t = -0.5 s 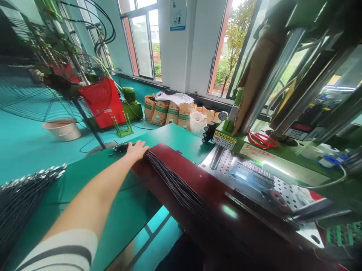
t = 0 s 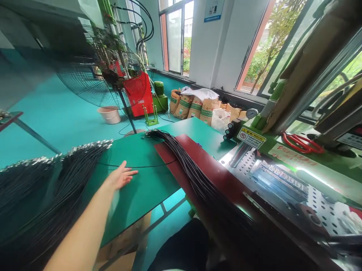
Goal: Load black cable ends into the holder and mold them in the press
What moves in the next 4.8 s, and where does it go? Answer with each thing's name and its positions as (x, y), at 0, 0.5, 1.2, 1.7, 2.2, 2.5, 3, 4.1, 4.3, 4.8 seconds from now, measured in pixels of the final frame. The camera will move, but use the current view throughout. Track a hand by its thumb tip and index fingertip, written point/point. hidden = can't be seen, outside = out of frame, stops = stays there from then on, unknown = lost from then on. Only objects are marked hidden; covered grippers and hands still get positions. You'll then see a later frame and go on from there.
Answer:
large bundle of black cables with metal plugs: (201, 184) (201, 184) (201, 184) (201, 184) (216, 204) (221, 217) (222, 217) (219, 211) (211, 203) (221, 202)
single black cable: (141, 167) (164, 179) (223, 210) hidden hidden hidden hidden hidden hidden hidden
left hand: (126, 160)/(129, 168) (196, 150)/(200, 152) unknown

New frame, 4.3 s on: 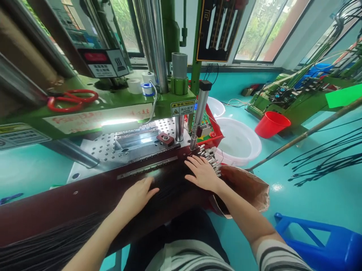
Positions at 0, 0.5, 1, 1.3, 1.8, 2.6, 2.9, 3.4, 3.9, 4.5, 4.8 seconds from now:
large bundle of black cables with metal plugs: (90, 230) (77, 229) (70, 244) stops
small bunch of black cables with metal plugs: hidden (145, 181) (172, 220) (159, 237) (165, 235) (164, 221) (167, 215) (163, 217) (165, 210) (165, 220) (153, 234)
left hand: (155, 185)/(154, 182) (141, 187)/(141, 187) (169, 246)/(175, 223) (169, 201)/(172, 205) (169, 188)/(174, 194) (176, 183)/(180, 187) (178, 183)/(185, 189) (177, 185)/(180, 194) (174, 189)/(179, 196) (170, 220)/(172, 231) (164, 203)/(172, 205)
right hand: (186, 175)/(185, 161) (180, 179)/(173, 172) (164, 194)/(153, 204) (157, 159)/(146, 156) (144, 176)/(138, 183) (171, 180)/(176, 176) (181, 167)/(187, 169) (172, 185)/(171, 182) (173, 177)/(172, 172) (164, 185)/(157, 194) (156, 190)/(145, 181)

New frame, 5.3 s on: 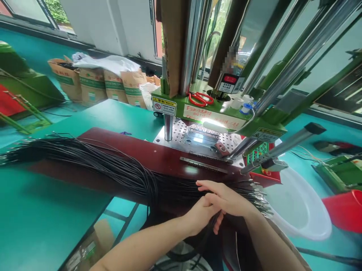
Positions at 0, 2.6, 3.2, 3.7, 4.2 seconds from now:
small bunch of black cables with metal plugs: (208, 230) (196, 218) stops
slotted metal holder bar: (204, 166) (217, 176) (217, 177) (213, 175) (211, 176)
left hand: (224, 198)/(224, 209) (221, 197)/(217, 201) (216, 193)/(213, 196) (208, 179)/(205, 185) (210, 182)/(205, 188)
right hand: (207, 192)/(197, 181) (223, 200)/(219, 188) (225, 199)/(221, 186) (222, 198)/(218, 186) (221, 200)/(216, 187)

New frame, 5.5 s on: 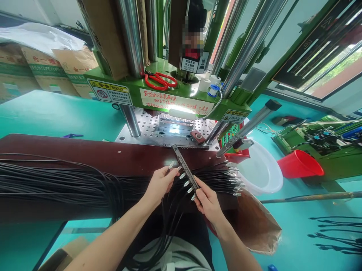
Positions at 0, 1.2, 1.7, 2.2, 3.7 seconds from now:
small bunch of black cables with metal plugs: (170, 211) (167, 210) (175, 207) (188, 185) (179, 155)
slotted metal holder bar: (186, 168) (181, 171) (181, 161) (181, 142) hidden
left hand: (179, 168)/(177, 175) (171, 167)/(162, 182) (172, 162)/(167, 177) (187, 164)/(182, 149) (175, 124)/(174, 127)
right hand: (197, 188)/(193, 176) (194, 190)/(189, 179) (206, 175)/(195, 161) (210, 142)/(201, 138) (187, 125)/(187, 126)

